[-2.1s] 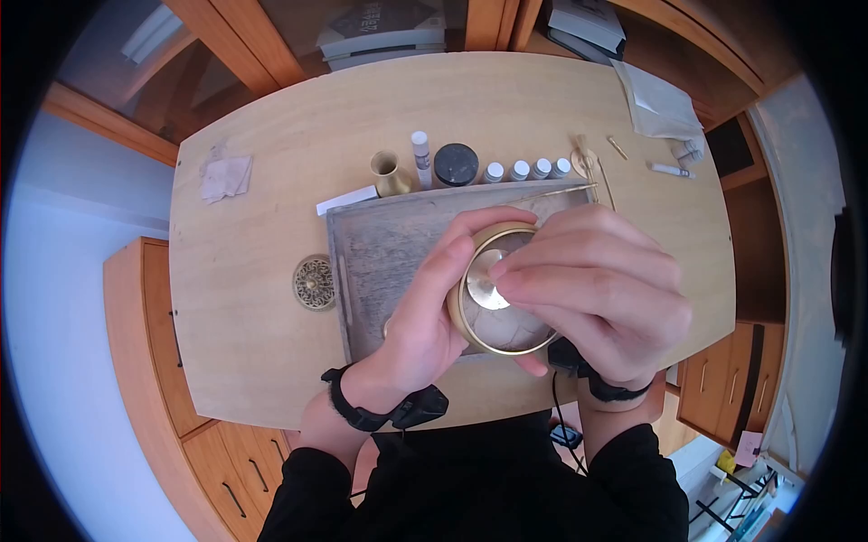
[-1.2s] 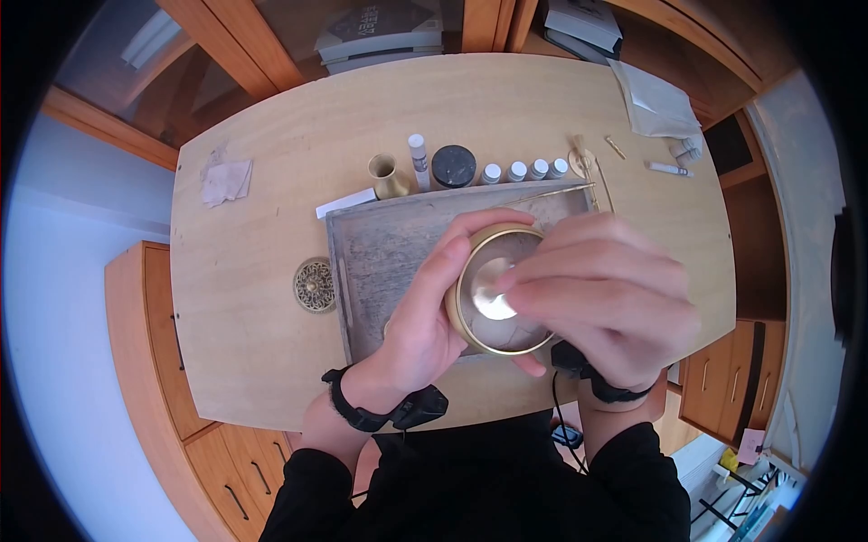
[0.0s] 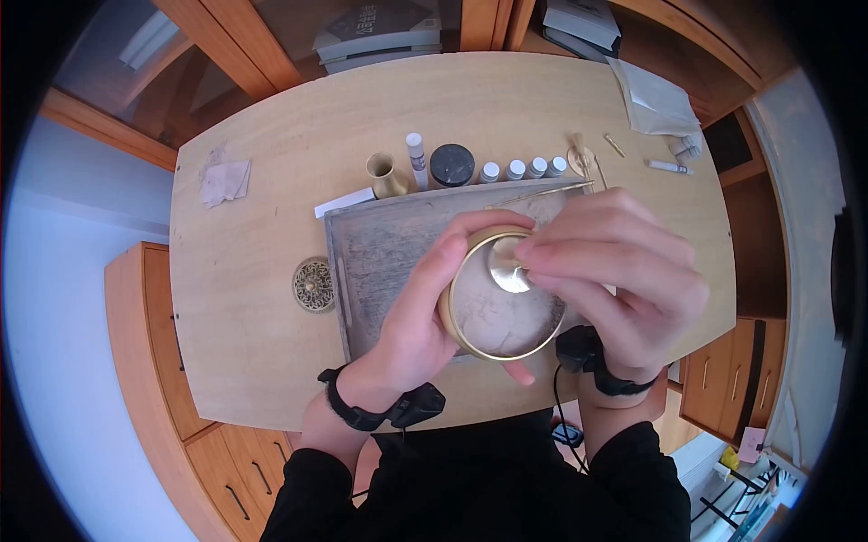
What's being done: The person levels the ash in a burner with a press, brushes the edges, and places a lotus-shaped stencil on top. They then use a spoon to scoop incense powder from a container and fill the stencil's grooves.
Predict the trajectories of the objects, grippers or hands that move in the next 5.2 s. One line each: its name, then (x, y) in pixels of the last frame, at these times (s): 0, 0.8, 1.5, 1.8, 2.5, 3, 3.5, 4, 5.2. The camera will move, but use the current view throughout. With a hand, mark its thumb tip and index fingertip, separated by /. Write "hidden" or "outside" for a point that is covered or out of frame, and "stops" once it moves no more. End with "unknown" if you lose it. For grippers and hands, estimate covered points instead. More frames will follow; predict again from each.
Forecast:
brass incense burner bowl with ash: (503, 293) (490, 285) (477, 278) (475, 277) (484, 281) (492, 288) (499, 292) (491, 286) (472, 275)
right hand: (538, 278)/(540, 256) (544, 276)/(543, 249) (541, 296)/(542, 265) (538, 297)/(541, 273) (543, 279)/(545, 257) (539, 274)/(542, 251) (536, 272)/(537, 250) (541, 275)/(544, 248) (539, 297)/(543, 272)

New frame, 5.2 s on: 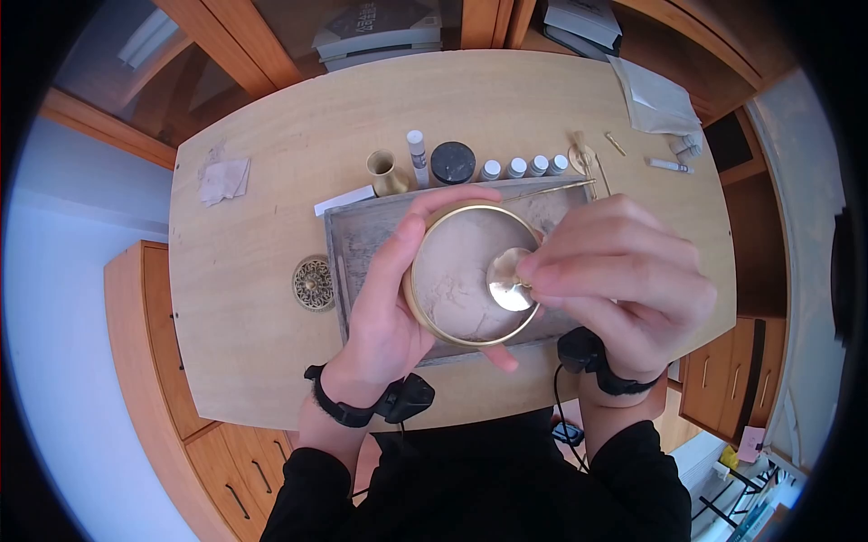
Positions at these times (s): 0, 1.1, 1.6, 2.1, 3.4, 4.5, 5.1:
brass incense burner bowl with ash: (473, 274) (473, 272) (487, 280) (495, 285) hidden (486, 263) (497, 257)
brass ash press: (511, 279) (491, 307) (485, 309) (500, 263) (492, 320) (496, 255) (625, 219)
left hand: (406, 209)/(492, 190) (402, 206)/(486, 185) (422, 217)/(496, 197) (430, 219)/(512, 212) unknown
right hand: (541, 297)/(545, 272) (531, 347)/(521, 312) (521, 335)/(519, 321) (548, 317)/(544, 289) (519, 366)/(520, 335) (564, 270)/(572, 258) (653, 232)/(697, 212)

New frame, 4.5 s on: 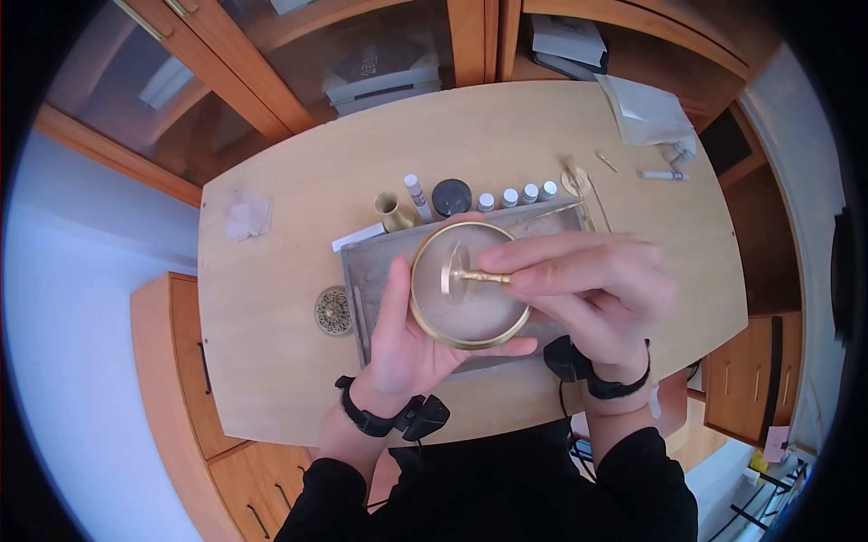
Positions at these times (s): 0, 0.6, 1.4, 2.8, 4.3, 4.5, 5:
brass incense burner bowl with ash: (471, 283) (466, 276) (470, 271) (459, 261) (452, 257) (459, 261) (461, 265)
brass ash press: (461, 274) (571, 234) (477, 261) (467, 254) (464, 252) (491, 236) (457, 261)
left hand: (377, 246)/(473, 218) (433, 312)/(460, 201) (515, 362)/(465, 206) (504, 348)/(448, 200) (498, 330)/(446, 198) (502, 335)/(450, 201) (505, 343)/(462, 208)
right hand: (520, 282)/(522, 271) (603, 241)/(636, 217) (499, 268)/(500, 245) (492, 264)/(492, 242) (486, 256)/(484, 231) (512, 241)/(520, 220) (477, 265)/(476, 243)

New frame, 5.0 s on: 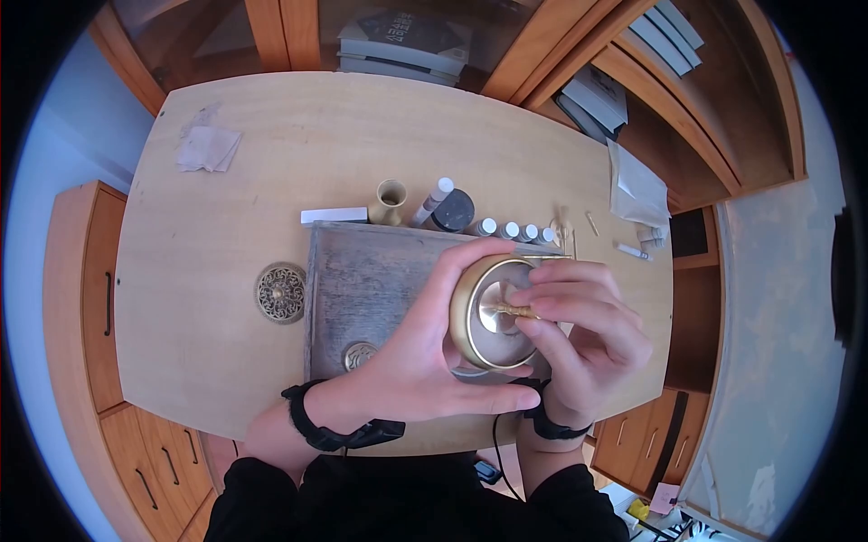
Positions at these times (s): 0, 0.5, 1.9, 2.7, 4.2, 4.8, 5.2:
brass ash press: (502, 308) (497, 305) (508, 322) (491, 336) (510, 334) (536, 309) (534, 303)
right hand: (519, 318)/(535, 300) (513, 316)/(531, 300) (527, 330)/(547, 314) (507, 356)/(524, 332) (526, 357)/(545, 335) (558, 325)/(578, 313) (567, 337)/(576, 326)

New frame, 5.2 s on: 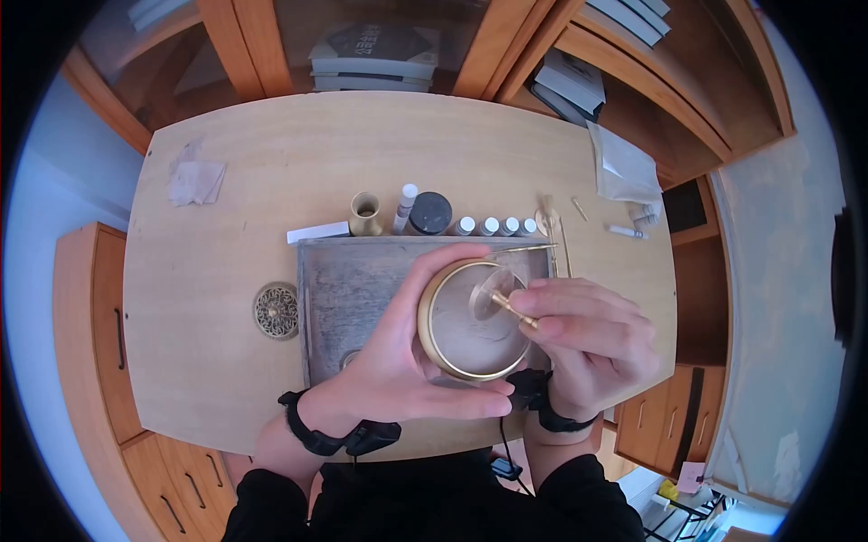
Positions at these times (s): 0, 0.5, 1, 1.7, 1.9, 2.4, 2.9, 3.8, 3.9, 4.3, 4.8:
brass incense burner bowl with ash: (476, 320) (484, 332) (486, 336) (487, 342) (488, 344) (483, 341) (471, 331) (481, 325) (484, 327) (488, 327) (493, 334)
brass ash press: (495, 295) (468, 332) (475, 323) (488, 314) (493, 316) (505, 316) (506, 319) (498, 307) (499, 302) (499, 297) (497, 306)
left hand: (501, 409)/(481, 246) (508, 419)/(499, 266) (508, 426)/(506, 274) (503, 432)/(496, 271) (501, 436)/(498, 273) (496, 433)/(490, 270) (488, 427)/(474, 259) (505, 432)/(474, 248) (507, 440)/(477, 253) (508, 446)/(482, 253) (507, 444)/(492, 259)
right hand: (534, 326)/(542, 315) (500, 367)/(495, 329) (502, 344)/(501, 319) (503, 327)/(513, 300) (508, 328)/(519, 302) (520, 326)/(533, 302) (523, 328)/(534, 305) (518, 316)/(534, 293) (519, 311)/(535, 288) stops

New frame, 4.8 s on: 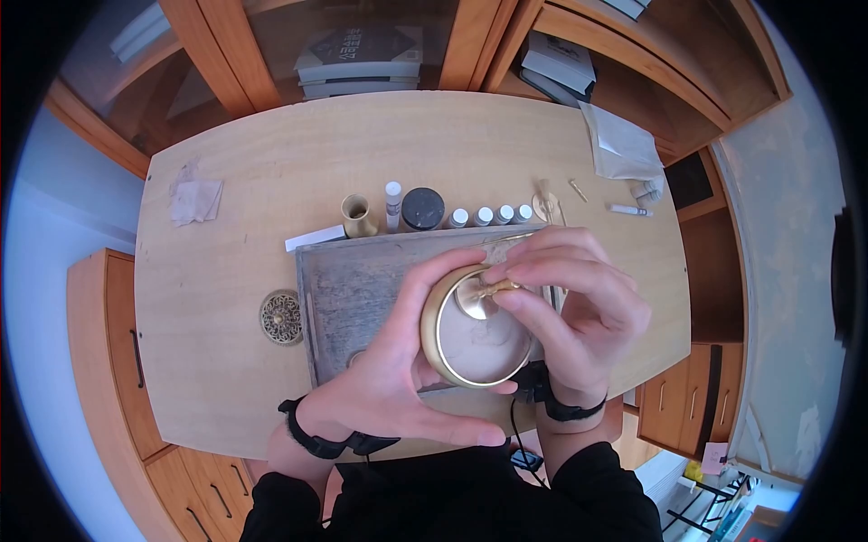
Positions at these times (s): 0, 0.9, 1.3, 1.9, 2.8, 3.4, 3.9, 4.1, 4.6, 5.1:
brass ash press: (479, 295) (487, 302) (487, 308) (468, 324) (473, 303) (509, 311) (487, 296) (488, 295) (497, 293) (493, 301)
left hand: (499, 438)/(475, 249) (487, 429)/(476, 248) (493, 435)/(479, 251) (492, 424)/(478, 249) (496, 433)/(481, 258) (497, 394)/(464, 250) (498, 407)/(472, 260) (503, 403)/(475, 258) (501, 398)/(470, 254) (506, 419)/(484, 261)
right hand: (500, 295)/(512, 270) (503, 353)/(499, 356) (519, 329)/(518, 306) (492, 336)/(495, 311) (497, 299)/(499, 278) (533, 310)/(545, 284) (507, 291)/(516, 266) (510, 292)/(517, 268) (522, 290)/(529, 266) (518, 293)/(525, 269)

